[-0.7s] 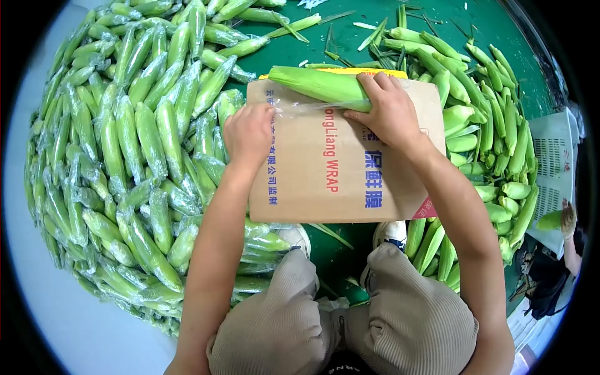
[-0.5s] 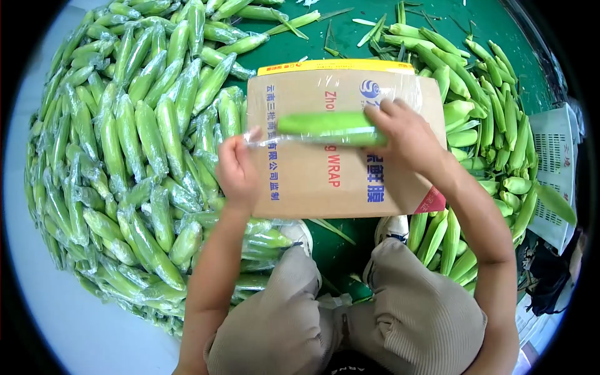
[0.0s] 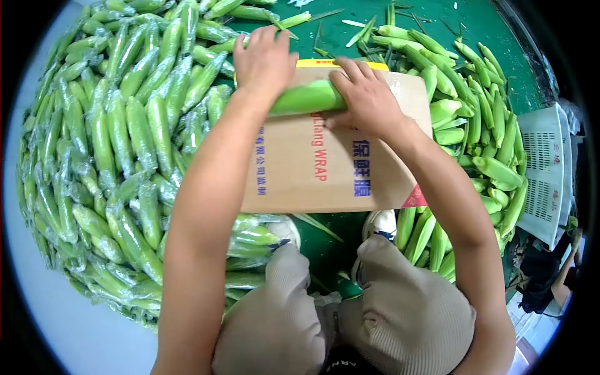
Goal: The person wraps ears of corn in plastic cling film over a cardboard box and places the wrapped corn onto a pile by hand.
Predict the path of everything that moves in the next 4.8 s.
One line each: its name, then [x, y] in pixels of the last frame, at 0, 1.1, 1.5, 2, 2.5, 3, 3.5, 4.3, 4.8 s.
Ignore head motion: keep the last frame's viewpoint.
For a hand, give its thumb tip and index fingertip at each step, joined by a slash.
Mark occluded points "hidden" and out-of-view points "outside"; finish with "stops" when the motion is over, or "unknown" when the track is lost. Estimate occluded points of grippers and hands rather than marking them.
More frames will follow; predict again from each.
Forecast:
green ear of corn: [305, 97] [333, 263] [298, 227] hidden hidden hidden hidden hidden hidden
green ear of corn: hidden hidden hidden hidden hidden [489, 148] [337, 88] [328, 89] [327, 124]
clear cling film sheet: [305, 96] [333, 263] [292, 224] hidden hidden hidden hidden hidden hidden
clear cling film sheet: hidden [349, 98] [349, 98] [349, 98] [349, 98] [349, 98] [349, 98] [327, 85] [308, 132]
left hand: [296, 56]/[287, 34] [307, 295]/[323, 255] [264, 200]/[257, 179] [32, 221]/[33, 194] [284, 156]/[283, 120] [279, 155]/[275, 126] [321, 101]/[326, 63] [316, 104]/[316, 61] [240, 129]/[243, 128]
right hand: [332, 111]/[335, 72] [323, 249]/[298, 216] [328, 273]/[303, 226] [408, 155]/[410, 137] [478, 166]/[488, 158] [492, 168]/[504, 152] [337, 107]/[334, 71] [339, 112]/[345, 77] [362, 147]/[363, 114]

